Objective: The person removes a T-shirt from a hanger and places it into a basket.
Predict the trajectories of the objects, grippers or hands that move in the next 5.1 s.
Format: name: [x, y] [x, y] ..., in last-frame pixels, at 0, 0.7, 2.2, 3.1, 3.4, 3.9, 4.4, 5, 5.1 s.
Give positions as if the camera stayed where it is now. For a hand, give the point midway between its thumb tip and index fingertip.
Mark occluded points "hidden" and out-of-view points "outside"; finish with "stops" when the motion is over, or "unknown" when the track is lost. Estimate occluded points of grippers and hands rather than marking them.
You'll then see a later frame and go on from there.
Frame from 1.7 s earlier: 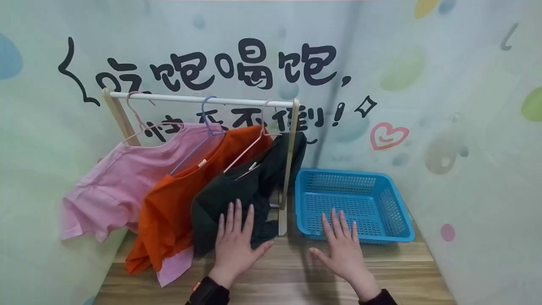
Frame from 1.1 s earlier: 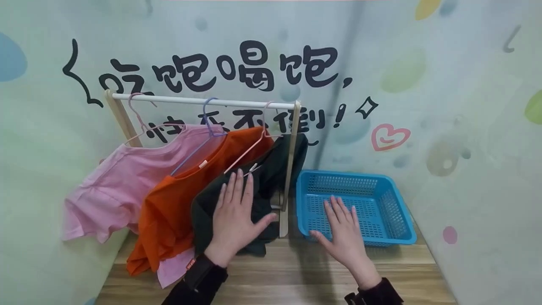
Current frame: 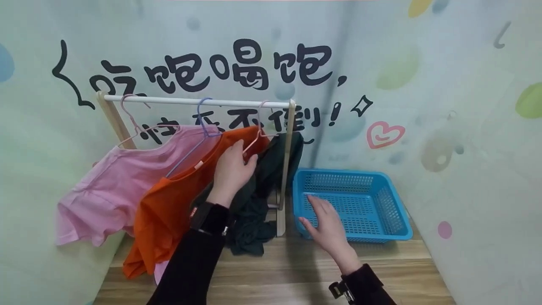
dark green T-shirt: [252, 193] [241, 182] [212, 196] [233, 198] [240, 203] [242, 206] [245, 207] [251, 203] [252, 204]
pink hanger: [256, 147] [232, 142] [189, 159] [216, 163] [225, 165] [235, 168] [228, 167] [223, 164] [223, 163]
left hand: [251, 144] [223, 131] [175, 147] [208, 147] [219, 147] [227, 148] [222, 147] [215, 145] [213, 146]
right hand: [302, 200] [296, 181] [295, 166] [309, 154] [317, 160] [328, 169] [349, 173] [362, 178] [362, 179]

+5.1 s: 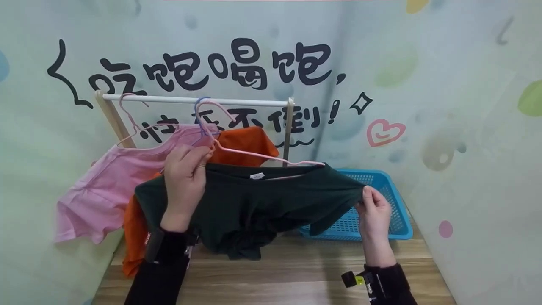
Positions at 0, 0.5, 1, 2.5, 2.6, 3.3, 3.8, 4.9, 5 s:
dark green T-shirt: [247, 203] [246, 205] [244, 215] [259, 241] [259, 240] [261, 242] stops
pink hanger: [218, 163] [224, 162] [242, 172] [279, 197] [286, 196] [316, 191] [322, 189] [271, 192] [259, 187]
left hand: [209, 146] [217, 142] [237, 151] [265, 179] [261, 178] [238, 179] [233, 177] [205, 195] [195, 195]
right hand: [360, 180] [349, 183] [326, 198] [327, 198] [331, 197] [361, 193] [368, 192] [345, 182] [346, 182]

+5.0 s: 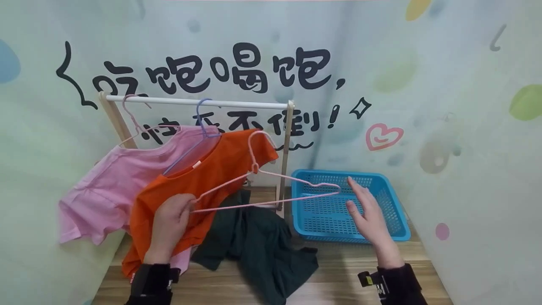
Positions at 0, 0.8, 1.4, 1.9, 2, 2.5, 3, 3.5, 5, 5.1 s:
pink hanger: [258, 188] [204, 158] [203, 154] [224, 150] [228, 149] [253, 154] [255, 152] stops
left hand: [195, 195] [150, 191] [151, 188] [174, 174] [179, 170] [202, 167] [205, 166] [212, 182] [226, 213] [225, 214]
right hand: [345, 184] [336, 197] [334, 201] [311, 215] [307, 219] [281, 233] [263, 238] [252, 242] [262, 254] [264, 249]

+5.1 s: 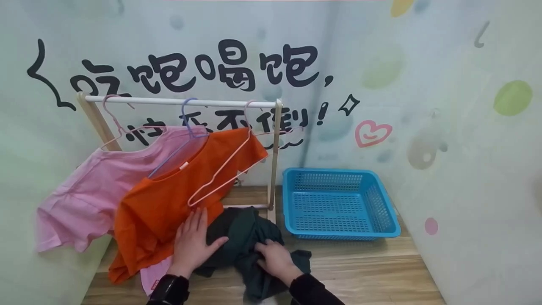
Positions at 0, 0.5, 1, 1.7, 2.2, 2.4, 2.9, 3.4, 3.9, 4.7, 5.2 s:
dark green T-shirt: [246, 244] [242, 234] [268, 202] [325, 170] [363, 158] [372, 160] [352, 198] [350, 203] [349, 203] [353, 204] [353, 204]
left hand: [215, 216] [211, 219] [204, 214] [191, 211] [179, 203] [177, 198] [182, 184] [183, 165] [188, 153] [186, 145] [173, 135]
right hand: [255, 250] [265, 218] [299, 178] [369, 136] [415, 111] [414, 113] [377, 164] [362, 198] [354, 211] [339, 192] [327, 191]

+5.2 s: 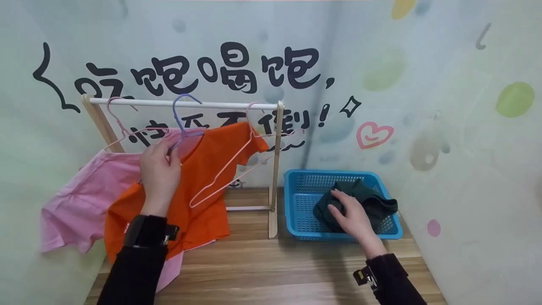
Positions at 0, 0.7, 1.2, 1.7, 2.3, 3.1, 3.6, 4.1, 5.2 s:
orange T-shirt: [190, 193] [191, 221] [187, 235] [194, 237] [194, 243] [212, 241] [221, 234] [222, 233] [225, 244]
purple hanger: [181, 144] [187, 191] [191, 216] [203, 232] [220, 234] [225, 221] [217, 209] [222, 206] [264, 208]
left hand: [175, 137] [181, 182] [185, 205] [201, 223] [217, 225] [226, 211] [213, 201] [214, 201] [221, 205]
right hand: [329, 193] [319, 199] [314, 204] [292, 217] [272, 228] [288, 213] [317, 197] [318, 198] [329, 194]

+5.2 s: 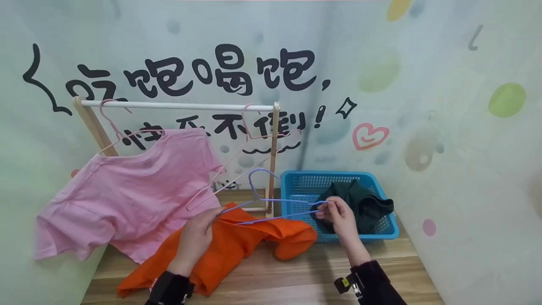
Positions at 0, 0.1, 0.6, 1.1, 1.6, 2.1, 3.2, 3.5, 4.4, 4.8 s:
purple hanger: [261, 210] [264, 209] [285, 204] [288, 202] [277, 203] [223, 178] [152, 165] [169, 157] [219, 157] [223, 158]
left hand: [218, 208] [215, 208] [204, 206] [214, 203] [209, 203] [158, 194] [105, 208] [120, 195] [165, 176] [159, 176]
right hand: [325, 196] [329, 195] [351, 193] [353, 195] [341, 193] [326, 196] [309, 212] [286, 226] [254, 258] [255, 261]

